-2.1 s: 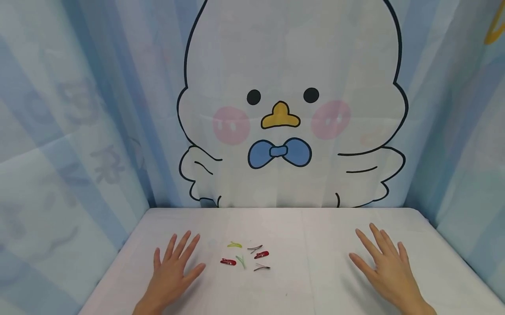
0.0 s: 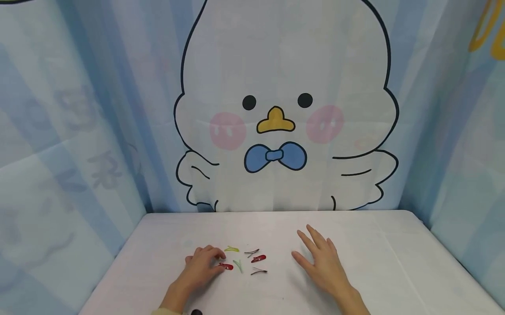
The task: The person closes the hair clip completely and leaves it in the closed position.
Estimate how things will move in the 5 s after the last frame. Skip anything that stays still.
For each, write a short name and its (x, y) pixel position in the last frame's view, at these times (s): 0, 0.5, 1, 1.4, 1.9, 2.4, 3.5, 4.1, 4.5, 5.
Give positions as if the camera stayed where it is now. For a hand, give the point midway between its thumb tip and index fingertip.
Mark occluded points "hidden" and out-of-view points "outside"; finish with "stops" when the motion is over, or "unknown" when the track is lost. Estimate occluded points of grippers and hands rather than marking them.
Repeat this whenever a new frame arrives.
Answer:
red hair clip: (226, 267) (226, 267) (228, 263) (238, 258) (250, 255) (259, 257) (265, 265) stops
left hand: (227, 263) (225, 265) (227, 261) (237, 258) (249, 255) (258, 256) (267, 264) stops
right hand: (296, 241) (294, 241) (292, 240) (290, 239) (287, 239) (282, 244) (271, 262) stops

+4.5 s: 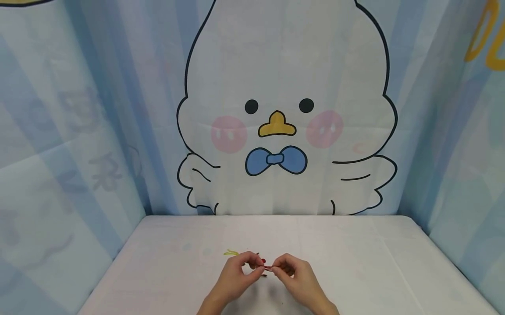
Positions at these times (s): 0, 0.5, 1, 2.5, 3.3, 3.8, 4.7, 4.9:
red hair clip: (268, 268) (269, 267) (271, 267) (285, 256) (300, 247) (310, 244) (310, 252) (310, 253)
left hand: (265, 264) (266, 264) (266, 264) (242, 261) (233, 261) stops
right hand: (273, 266) (274, 265) (273, 266) (288, 257) (302, 248) (311, 245) (314, 251) (313, 251)

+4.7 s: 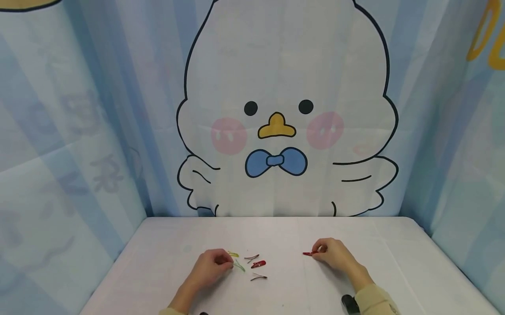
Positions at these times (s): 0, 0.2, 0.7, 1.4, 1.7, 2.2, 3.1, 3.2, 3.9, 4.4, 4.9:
green hair clip: (239, 266) (241, 265) (245, 264) (255, 261) (258, 260) (263, 257) (265, 260) stops
left hand: (235, 262) (235, 262) (240, 262) (249, 258) (252, 257) (256, 255) (259, 257) stops
right hand: (314, 253) (314, 253) (315, 249) (300, 242) (290, 245) (281, 248) (269, 259) stops

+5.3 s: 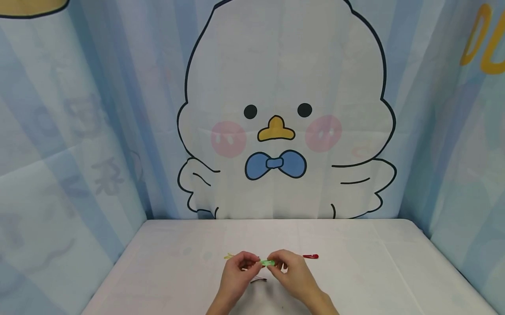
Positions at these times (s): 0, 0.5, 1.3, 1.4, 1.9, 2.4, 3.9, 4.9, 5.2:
green hair clip: (267, 263) (269, 258) (285, 258) (287, 257) (298, 255) (306, 256) (312, 266) stops
left hand: (262, 260) (256, 253) (231, 250) (230, 250) (225, 250) stops
right hand: (270, 262) (274, 258) (289, 257) (290, 257) (301, 255) (309, 256) (315, 264) (315, 261) (318, 259)

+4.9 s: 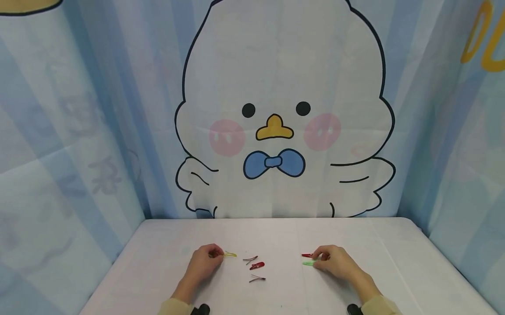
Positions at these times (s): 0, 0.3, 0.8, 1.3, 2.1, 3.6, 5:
yellow hair clip: (230, 255) (229, 252) (233, 250) (241, 249) (250, 252) (264, 263) (266, 267)
left hand: (224, 254) (223, 253) (228, 251) (236, 249) (245, 248) (258, 258) (263, 264)
right hand: (314, 260) (316, 258) (315, 257) (313, 256) (305, 249) (283, 255) (273, 264)

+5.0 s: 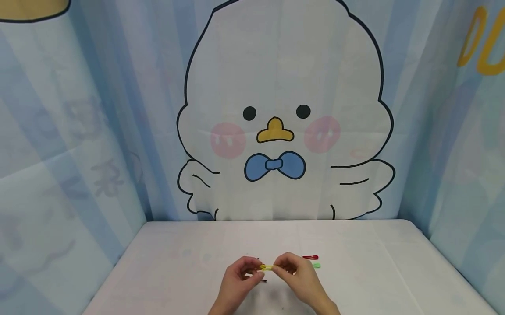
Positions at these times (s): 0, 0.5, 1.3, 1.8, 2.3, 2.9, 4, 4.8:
yellow hair clip: (267, 268) (267, 269) (267, 270) (267, 271) (269, 269) (276, 263) (297, 258) (311, 267)
left hand: (264, 265) (263, 266) (263, 267) (264, 268) (263, 266) (264, 262) (254, 270) (255, 277)
right hand: (274, 265) (274, 266) (274, 268) (273, 269) (272, 268) (281, 263) (300, 258) (314, 266)

